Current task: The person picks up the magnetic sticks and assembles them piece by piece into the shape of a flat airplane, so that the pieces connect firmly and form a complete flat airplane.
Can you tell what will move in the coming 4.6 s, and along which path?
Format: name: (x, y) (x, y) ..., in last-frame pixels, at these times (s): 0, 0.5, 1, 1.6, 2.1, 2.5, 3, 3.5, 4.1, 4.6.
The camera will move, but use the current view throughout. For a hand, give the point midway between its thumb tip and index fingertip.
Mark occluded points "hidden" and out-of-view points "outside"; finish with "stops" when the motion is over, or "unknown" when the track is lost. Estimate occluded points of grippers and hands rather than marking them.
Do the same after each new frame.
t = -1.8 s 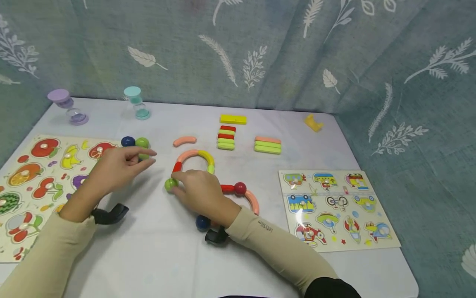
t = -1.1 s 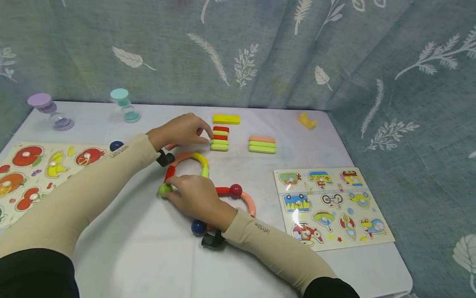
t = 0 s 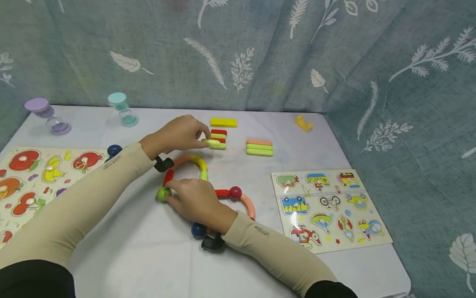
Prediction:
short light green magnetic stick: (212, 143) (144, 178) (145, 194) (148, 191) (147, 194) stops
dark blue magnetic ball: hidden hidden (119, 172) (119, 172) (119, 172) (119, 172) (119, 176) (125, 194) stops
left hand: (199, 146) (137, 180) (135, 196) (136, 192) (136, 195) (127, 187) (111, 178) (113, 194) (114, 193) (133, 154)

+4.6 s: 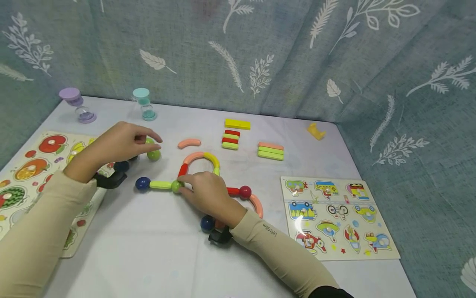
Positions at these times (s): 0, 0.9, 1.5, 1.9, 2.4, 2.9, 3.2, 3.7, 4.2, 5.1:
curved pink magnetic stick: (189, 142) (180, 140) (120, 184) (120, 194) stops
green magnetic ball: (154, 154) (154, 154) (154, 154) (154, 154) (154, 154) (154, 154) (150, 154) (150, 166) (125, 220) (111, 223)
left hand: (153, 147) (169, 144) (114, 185) (114, 194) stops
right hand: (169, 186) (170, 186) (170, 181) (170, 185) (169, 179) (149, 154) (144, 155) (143, 167) (120, 219) (104, 222)

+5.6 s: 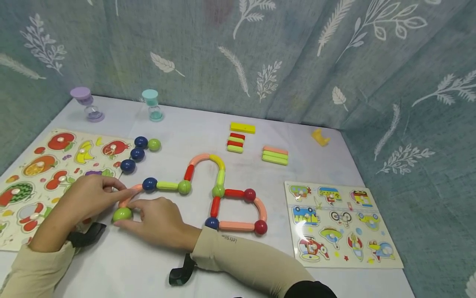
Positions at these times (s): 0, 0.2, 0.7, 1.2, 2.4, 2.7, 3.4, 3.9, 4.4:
long light green magnetic stick: (274, 159) (274, 159) (274, 159) (274, 159) (271, 161) (272, 162) (209, 184) (158, 215) (152, 218)
left hand: (122, 191) (122, 191) (115, 200) (115, 212) (117, 213) stops
right hand: (112, 216) (113, 215) (114, 212) (133, 224) (269, 164) (269, 166) (207, 188) (159, 216) (153, 218)

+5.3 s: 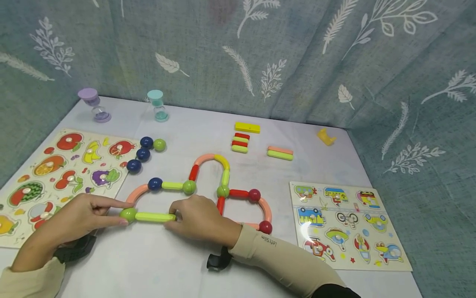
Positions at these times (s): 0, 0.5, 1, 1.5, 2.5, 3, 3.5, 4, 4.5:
green magnetic ball: (160, 145) (160, 145) (160, 145) (160, 145) (170, 156) (185, 215) (184, 213) (182, 216) (183, 217)
right hand: (159, 220) (160, 219) (168, 186) (159, 144) (159, 156) (175, 213) (173, 215) stops

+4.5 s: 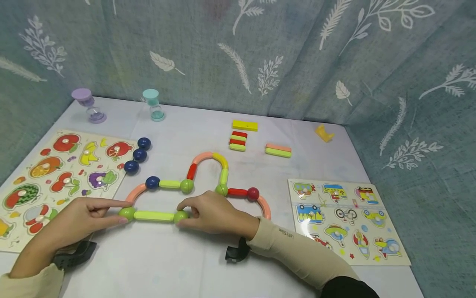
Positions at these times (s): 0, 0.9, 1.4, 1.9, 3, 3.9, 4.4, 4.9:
short light green magnetic stick: (237, 147) (237, 147) (236, 147) (241, 159) (192, 196) (182, 205) (182, 203) (184, 202)
right hand: (169, 219) (220, 160) (233, 150) (234, 160) (183, 198) (174, 206) (181, 200) (204, 229)

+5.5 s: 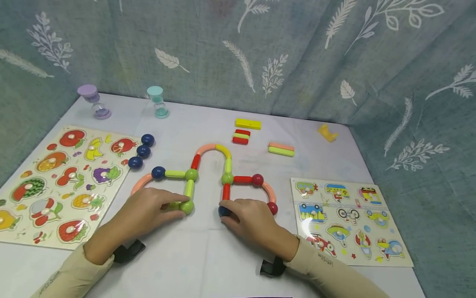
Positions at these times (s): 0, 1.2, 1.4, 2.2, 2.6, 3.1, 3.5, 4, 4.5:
short light green magnetic stick: (176, 174) (186, 164) stops
dark blue magnetic ball: (158, 173) (170, 163) stops
curved pink magnetic stick: (141, 182) (153, 173) stops
long light green magnetic stick: (172, 205) (186, 194) stops
green magnetic ball: (187, 206) (198, 193) stops
short light green magnetic stick: (190, 190) (200, 178) stops
long light green magnetic stick: (281, 151) (279, 151) (278, 151) (267, 161) (220, 201) (210, 211) (208, 217) (204, 219) (202, 220)
multicolored magnetic stick and ball assembly: (228, 179) (235, 169) stops
left hand: (179, 208) (189, 194) stops
right hand: (212, 212) (268, 152) (272, 152) (259, 167) (216, 205) (206, 218) (201, 221) (198, 226) (212, 205)

